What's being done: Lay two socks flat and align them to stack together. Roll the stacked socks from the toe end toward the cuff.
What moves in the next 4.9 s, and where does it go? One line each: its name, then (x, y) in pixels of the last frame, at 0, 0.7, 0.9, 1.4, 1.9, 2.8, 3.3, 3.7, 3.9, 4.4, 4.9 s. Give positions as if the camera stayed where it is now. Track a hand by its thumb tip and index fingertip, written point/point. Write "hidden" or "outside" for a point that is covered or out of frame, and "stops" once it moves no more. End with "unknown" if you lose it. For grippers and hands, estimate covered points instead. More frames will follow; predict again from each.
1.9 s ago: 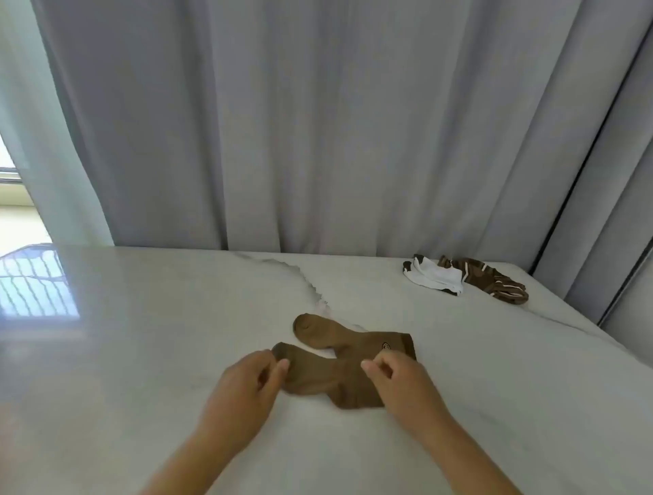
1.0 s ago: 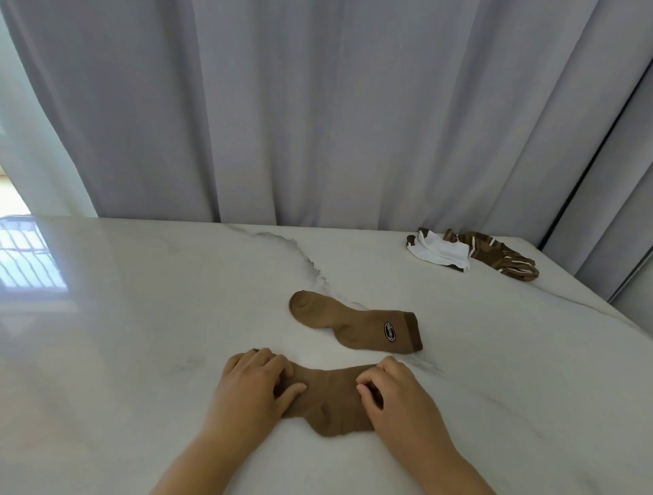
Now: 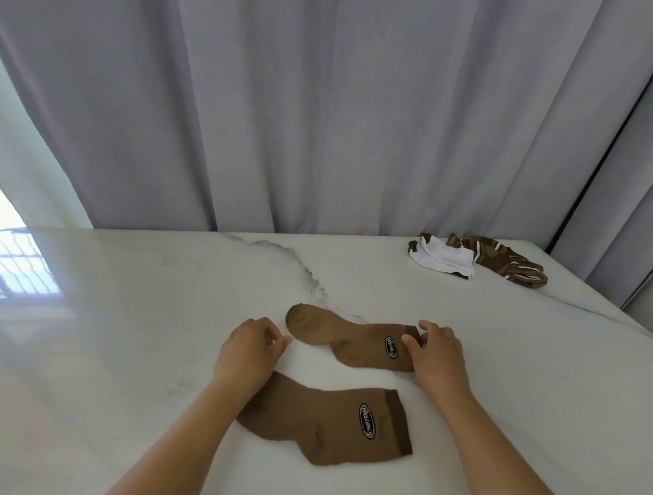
brown sock with oval logo: (322, 421) (322, 421) (322, 421) (322, 421) (322, 421) (322, 421) (309, 430) (324, 429) (339, 423) (340, 425) (336, 421)
brown sock with oval logo: (354, 340) (352, 339) (351, 346) (332, 361) (323, 415) (321, 418) (310, 408) (325, 408) (337, 407) stops
left hand: (289, 331)/(281, 340) (297, 322)/(288, 327) (292, 323)/(284, 330) (255, 328)/(261, 330) (245, 366)/(244, 384) (263, 383)/(240, 391) (255, 374)/(235, 361) (281, 396)/(263, 355) (302, 408)/(304, 378) (304, 420)/(310, 404) (310, 452)/(320, 432)
right hand: (407, 332)/(422, 318) (412, 314)/(394, 328) (407, 328)/(399, 339) (399, 352)/(400, 330) (393, 388)/(391, 367) (377, 403)/(391, 406) (281, 461)/(289, 445) (283, 488)/(281, 458) outside/(283, 464) (305, 444)/(303, 442) outside/(316, 432)

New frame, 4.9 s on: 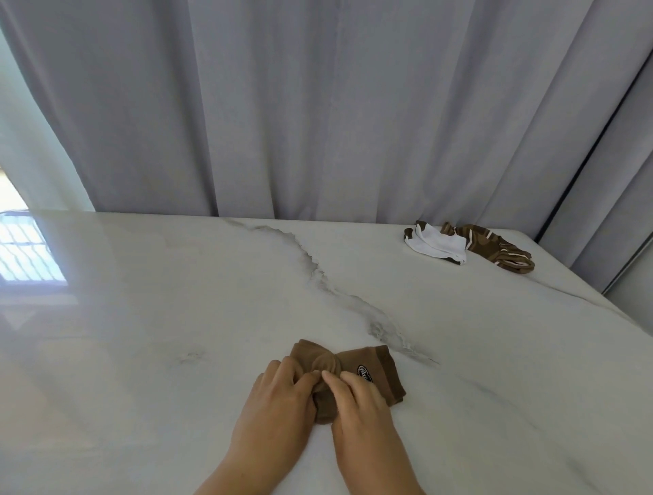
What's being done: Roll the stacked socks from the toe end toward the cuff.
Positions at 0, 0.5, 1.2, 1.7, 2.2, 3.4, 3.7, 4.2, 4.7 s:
brown sock with oval logo: (337, 382) (332, 380) (311, 376) (342, 364) (345, 366) (338, 367) (339, 361) (337, 337) (328, 335)
brown sock with oval logo: (337, 369) (331, 369) (309, 365) (336, 357) (339, 361) (336, 360) (337, 355) (334, 336) (326, 334)
left hand: (312, 413)/(321, 395) (300, 371)/(281, 367) (287, 370)/(282, 340) (322, 387)/(345, 342) (332, 420)/(348, 381) (342, 388)/(356, 348) (338, 360)/(345, 346) (326, 349)/(337, 332) (334, 326)/(322, 341)
right hand: (329, 452)/(317, 396) (329, 455)/(317, 403) (334, 428)/(323, 399) (341, 444)/(320, 408) (369, 382)/(347, 384) (343, 348)/(344, 343) (340, 338)/(344, 329) (341, 324)/(337, 321) (328, 323)/(322, 327)

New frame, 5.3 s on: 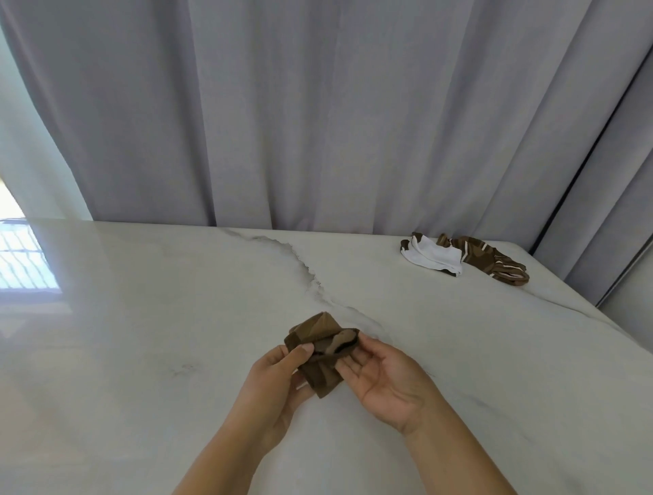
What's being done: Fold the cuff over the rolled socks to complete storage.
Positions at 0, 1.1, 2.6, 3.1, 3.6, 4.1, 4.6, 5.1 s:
brown sock with oval logo: (321, 354) (328, 370) (314, 347) (316, 352) (319, 357) (326, 358) (321, 377) (319, 380)
brown sock with oval logo: (320, 352) (328, 370) (314, 347) (316, 352) (319, 357) (326, 358) (321, 377) (319, 380)
left hand: (312, 347)/(323, 347) (321, 361)/(340, 367) (313, 345)/(320, 314) (308, 349)/(324, 322) (315, 354)/(330, 326) (306, 340)/(322, 333) (308, 369)/(304, 365) (303, 375)/(290, 371)
right hand: (350, 334)/(339, 333) (328, 342)/(309, 352) (366, 347)/(355, 332) (332, 331)/(324, 348) (333, 331)/(337, 346) (343, 326)/(347, 337) (337, 351)/(338, 360) (333, 357)/(344, 361)

